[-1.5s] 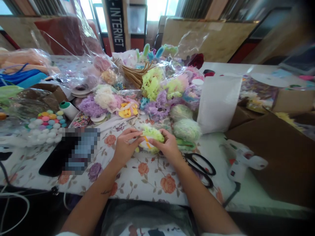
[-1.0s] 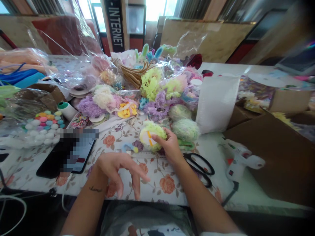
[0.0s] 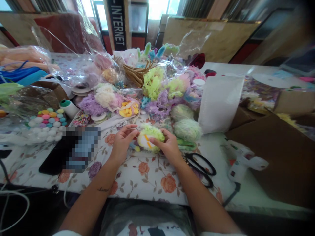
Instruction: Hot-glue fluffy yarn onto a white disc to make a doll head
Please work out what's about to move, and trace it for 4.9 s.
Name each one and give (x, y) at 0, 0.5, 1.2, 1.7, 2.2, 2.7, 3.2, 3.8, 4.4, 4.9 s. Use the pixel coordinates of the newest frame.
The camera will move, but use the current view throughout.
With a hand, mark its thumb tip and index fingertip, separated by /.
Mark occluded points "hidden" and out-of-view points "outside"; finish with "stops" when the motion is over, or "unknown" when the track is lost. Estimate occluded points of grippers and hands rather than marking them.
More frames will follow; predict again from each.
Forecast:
left hand: (138, 130)/(136, 126) (144, 135)/(142, 137) (144, 135)/(148, 132) (144, 139)/(148, 130) (144, 137)/(147, 132) (141, 133)/(143, 129) (146, 136)/(146, 134) (145, 135)/(148, 129) stops
right hand: (149, 139)/(154, 137) (149, 140)/(154, 136) (154, 136)/(155, 131) (155, 135)/(157, 130) (156, 133)/(156, 129) (156, 133)/(157, 129) (155, 133)/(157, 130) (153, 136)/(156, 132) stops

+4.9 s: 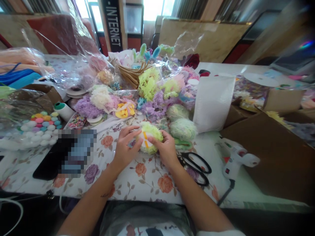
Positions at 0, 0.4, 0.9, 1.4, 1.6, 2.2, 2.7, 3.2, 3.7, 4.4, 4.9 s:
left hand: (141, 138)/(143, 132) (141, 138)/(141, 135) (139, 136)/(140, 134) (135, 137)/(138, 137) (138, 137)/(140, 137) (143, 140)/(138, 130) (139, 136)/(136, 134) (132, 131)/(131, 124) (137, 136)/(141, 128) (137, 133)/(133, 130) (150, 148)/(145, 127)
right hand: (149, 138)/(153, 134) (149, 139)/(153, 137) (147, 139)/(151, 137) (145, 141)/(151, 138) (146, 140)/(151, 138) (146, 139)/(151, 135) (144, 142)/(149, 138) (149, 136)/(151, 133) (155, 131)/(156, 128) (156, 131)/(156, 127) (154, 132)/(154, 128)

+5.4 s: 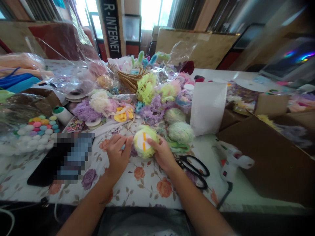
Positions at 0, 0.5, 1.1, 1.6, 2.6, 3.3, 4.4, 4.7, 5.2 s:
fluffy yellow-green yarn doll head: (146, 142) (149, 143) (147, 147) (148, 148) (159, 134) (166, 140) (182, 136) (169, 138) (153, 139)
small blue fuzzy ear piece: (118, 152) (118, 152) (118, 152) (118, 152) (118, 152) (116, 138) (121, 133) stops
left hand: (131, 138)/(132, 139) (142, 148)/(143, 132) (142, 149)/(143, 131) (142, 149)/(148, 136) (122, 131)/(120, 128) (118, 128)/(119, 130) (152, 130)/(154, 130) (139, 121)/(138, 122) (145, 134)/(151, 125)
right hand: (148, 139)/(147, 134) (152, 138)/(150, 134) (148, 141)/(146, 136) (146, 143)/(145, 139) (164, 129)/(162, 127) (174, 133)/(167, 131) (194, 131)/(185, 126) (178, 132)/(169, 130) (156, 135)/(156, 131)

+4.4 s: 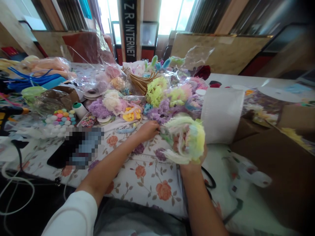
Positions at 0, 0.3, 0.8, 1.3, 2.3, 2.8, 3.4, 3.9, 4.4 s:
fluffy yellow-green yarn doll head: (186, 140) (172, 140) (156, 140) (157, 139) (155, 140) (157, 140) stops
left hand: (158, 132)/(159, 132) (145, 121)/(144, 122) (148, 134)/(156, 126) (147, 137)/(150, 131) (150, 139)/(151, 132) (151, 141)/(151, 133) (153, 141)/(150, 128) (151, 142)/(154, 133) (156, 152)/(155, 129)
right hand: (199, 136)/(190, 130) (181, 135)/(174, 132) (160, 136)/(161, 133) (157, 137)/(161, 135) (156, 139)/(160, 136) (157, 138)/(160, 136) (161, 135)/(163, 133) stops

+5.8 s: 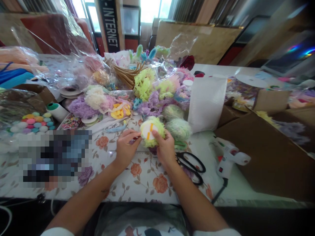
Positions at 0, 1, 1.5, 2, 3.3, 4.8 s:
fluffy yellow-green yarn doll head: (152, 132) (141, 148) (150, 136) (153, 130) (144, 137) (147, 136)
left hand: (142, 136)/(142, 133) (134, 137)/(145, 123) (148, 149)/(149, 126) (142, 138)/(141, 129) (139, 144)/(147, 146) (138, 132)/(140, 138)
right hand: (152, 130)/(156, 127) (138, 146)/(140, 140) (149, 133)/(150, 129) (155, 130)/(159, 126) (161, 128)/(150, 132) (153, 130)/(151, 131)

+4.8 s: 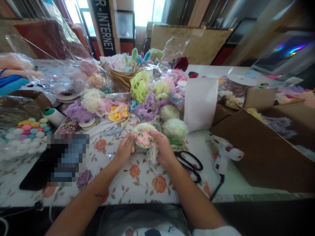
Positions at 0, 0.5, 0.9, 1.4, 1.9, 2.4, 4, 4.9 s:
fluffy yellow-green yarn doll head: (145, 137) (151, 134) (138, 140) (137, 137) (138, 138) (135, 139) (129, 139) (131, 139)
left hand: (136, 133)/(138, 139) (122, 130)/(121, 123) (139, 142)/(137, 133) (136, 137)/(132, 129) (139, 140)/(134, 132) (138, 138)/(130, 127) (131, 135)/(125, 127) (132, 137)/(128, 126)
right hand: (150, 130)/(148, 132) (156, 127)/(154, 130) (144, 134)/(141, 134) (139, 141)/(141, 134) (140, 137)/(143, 134) (145, 134)/(140, 135) (149, 132)/(150, 134) (144, 143)/(145, 136)

